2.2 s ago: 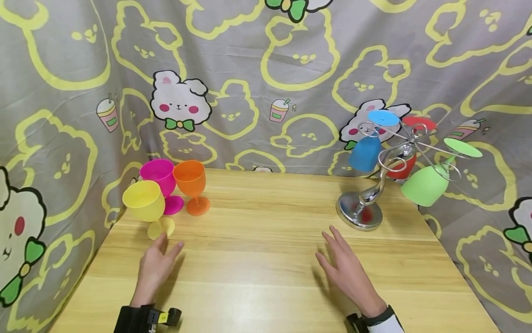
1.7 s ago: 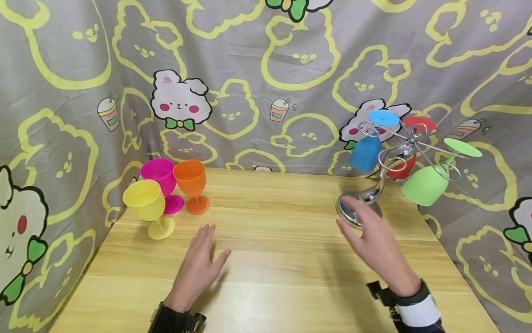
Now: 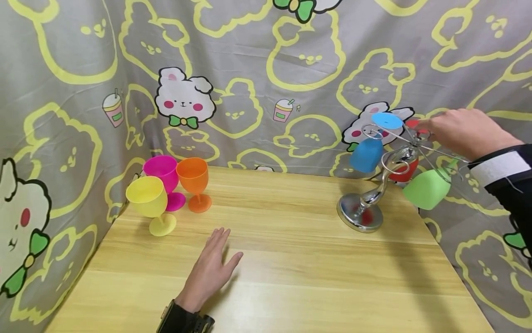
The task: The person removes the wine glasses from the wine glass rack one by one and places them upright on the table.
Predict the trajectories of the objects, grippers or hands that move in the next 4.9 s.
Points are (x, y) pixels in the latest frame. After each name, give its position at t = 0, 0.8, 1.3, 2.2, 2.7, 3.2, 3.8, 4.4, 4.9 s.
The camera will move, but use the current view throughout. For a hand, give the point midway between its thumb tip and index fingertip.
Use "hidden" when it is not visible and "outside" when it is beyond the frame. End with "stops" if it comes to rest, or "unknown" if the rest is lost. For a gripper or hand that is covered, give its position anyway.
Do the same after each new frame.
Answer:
green plastic wine glass: (431, 185) (433, 187) (407, 207) (347, 166) (351, 160) (355, 154) stops
red plastic wine glass: (405, 165) (407, 165) (438, 200) (375, 196) (371, 189) (366, 182) stops
blue plastic wine glass: (369, 152) (371, 152) (409, 172) (420, 200) (415, 200) (410, 199) stops

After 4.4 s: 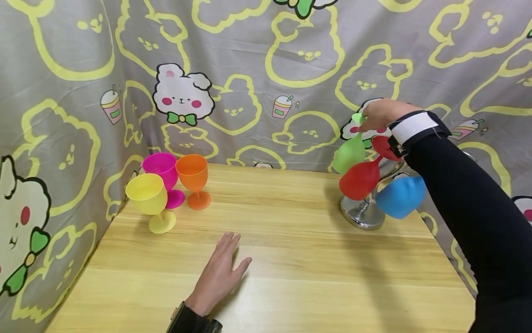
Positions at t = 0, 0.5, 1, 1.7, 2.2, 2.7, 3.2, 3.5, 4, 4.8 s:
green plastic wine glass: (351, 150) (353, 149) (347, 148) (337, 147) (297, 166) (313, 191) (290, 209) (287, 214) (279, 217) (244, 204)
right hand: (367, 124) (379, 121) unknown

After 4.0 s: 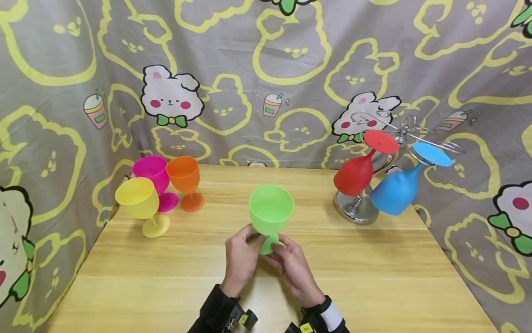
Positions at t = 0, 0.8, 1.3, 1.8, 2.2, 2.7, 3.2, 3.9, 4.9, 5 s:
green plastic wine glass: (271, 216) (234, 204) (209, 209) (189, 212) (180, 207) (175, 203) stops
left hand: (273, 231) (243, 221) (218, 223) (199, 226) (192, 221) (187, 218) (182, 215) (220, 239) (255, 244) (255, 244)
right hand: (275, 240) (289, 231) (308, 235) (315, 239) (315, 240) (318, 242) (317, 242) (308, 241) (319, 219) (330, 210)

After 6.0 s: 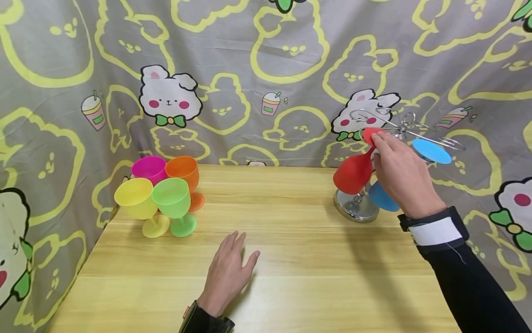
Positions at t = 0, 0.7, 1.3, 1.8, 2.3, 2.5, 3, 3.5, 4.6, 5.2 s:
red plastic wine glass: (357, 169) (346, 169) (357, 155) (373, 163) (342, 183) (326, 196) (300, 208) (292, 218) (276, 229) (265, 226)
right hand: (381, 146) (373, 139) (384, 123) (402, 126) (398, 150) (378, 171) (331, 214) (299, 237) (280, 245) (306, 229)

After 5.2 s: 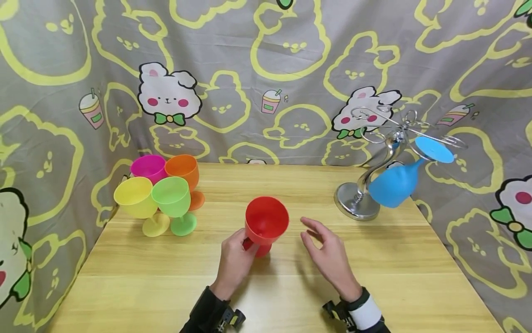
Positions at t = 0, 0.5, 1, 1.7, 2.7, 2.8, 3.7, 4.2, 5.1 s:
red plastic wine glass: (266, 226) (234, 212) (226, 198) (215, 181) stops
left hand: (267, 235) (241, 225) (233, 212) (224, 196) (222, 203) (224, 207) (253, 235) stops
right hand: (307, 228) (322, 233) (325, 240) (326, 243) (325, 244) (325, 243) (324, 237) (383, 197) (442, 152)

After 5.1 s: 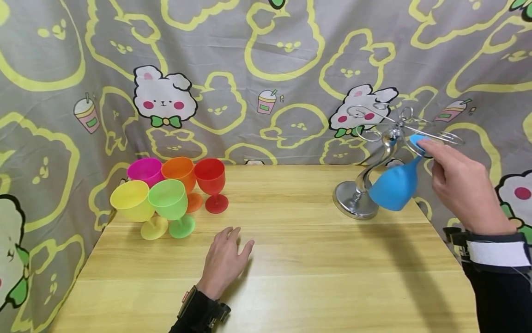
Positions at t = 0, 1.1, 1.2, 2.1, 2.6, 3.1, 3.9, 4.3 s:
blue plastic wine glass: (399, 182) (386, 167) (388, 167) (406, 198) (334, 217) (300, 217) (283, 217) (276, 218)
left hand: (251, 236) (251, 240) (251, 240) (251, 241) (253, 240) (260, 233) (280, 231) (275, 232)
right hand: (438, 149) (429, 129) (432, 128) (469, 154) (381, 189) (322, 218) (286, 233) (280, 233)

